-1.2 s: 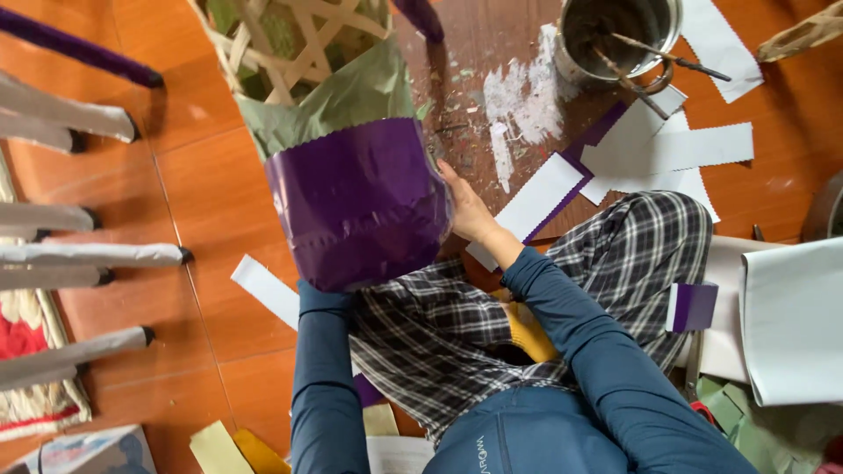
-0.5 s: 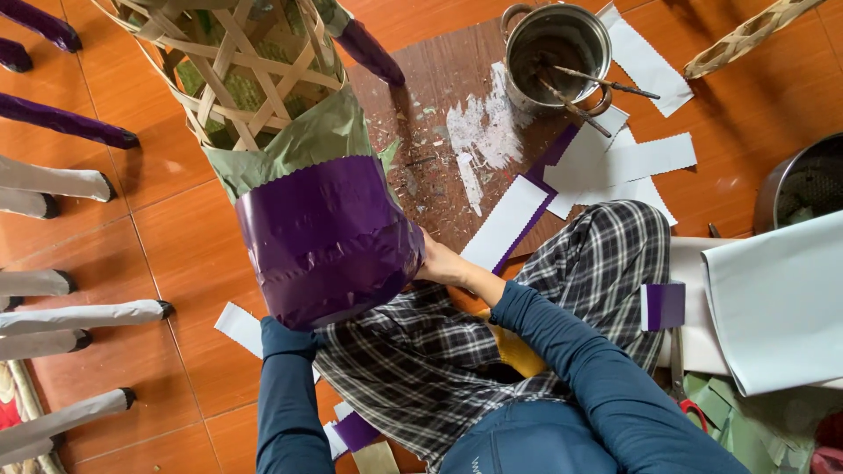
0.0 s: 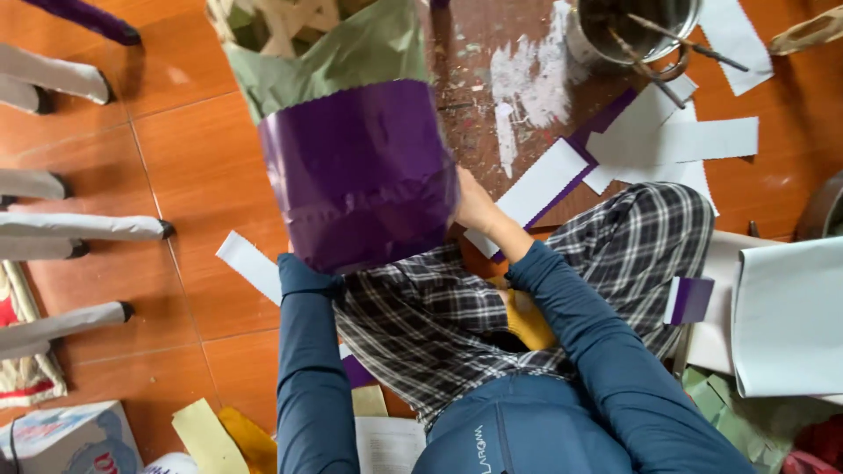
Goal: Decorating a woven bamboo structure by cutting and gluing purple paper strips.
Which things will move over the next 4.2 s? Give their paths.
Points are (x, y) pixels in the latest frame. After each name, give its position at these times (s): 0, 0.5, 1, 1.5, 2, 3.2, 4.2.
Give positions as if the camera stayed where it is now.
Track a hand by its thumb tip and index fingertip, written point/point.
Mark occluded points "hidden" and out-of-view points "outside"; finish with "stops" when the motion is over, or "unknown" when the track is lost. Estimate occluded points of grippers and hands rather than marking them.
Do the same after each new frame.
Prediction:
white-backed paper strip: (537, 192) (537, 192) (537, 192) (492, 167) (476, 171) (458, 150) (463, 133)
wooden glue stick: (648, 70) (648, 70) (648, 70) (550, 43) (551, 61) (495, 142) (497, 213)
left hand: (397, 240)/(383, 232) (425, 249)/(417, 249) (468, 210)/(445, 186) (451, 195)/(447, 181) (448, 200)/(444, 185) (463, 176)/(452, 176) (472, 166)/(469, 172)
right hand: (433, 213)/(428, 179) (501, 208)/(495, 186) (519, 122)/(525, 131) (563, 95)/(564, 75) (568, 99)/(551, 102) (526, 181)/(518, 162) (526, 259)/(514, 235)

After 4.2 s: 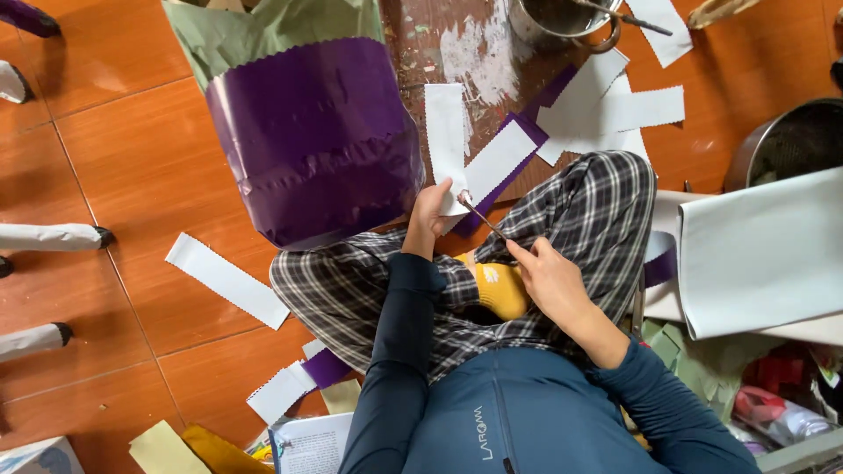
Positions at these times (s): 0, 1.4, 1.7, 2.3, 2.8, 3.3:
white-backed paper strip: (447, 146) (482, 181) (487, 181) (491, 171) (486, 152) (491, 147)
wooden glue stick: (490, 224) hidden outside (670, 247) (518, 139) (502, 122)
left hand: (452, 178)/(448, 183) (451, 193)/(454, 188) (452, 192)/(452, 192) (453, 189)/(446, 187) (455, 198)/(441, 188) (454, 215)/(457, 197)
right hand: (519, 266)/(504, 243) (645, 327)/(623, 339) (772, 472)/outside (612, 303)/(603, 305) (502, 178)/(491, 157) (483, 165)/(473, 138)

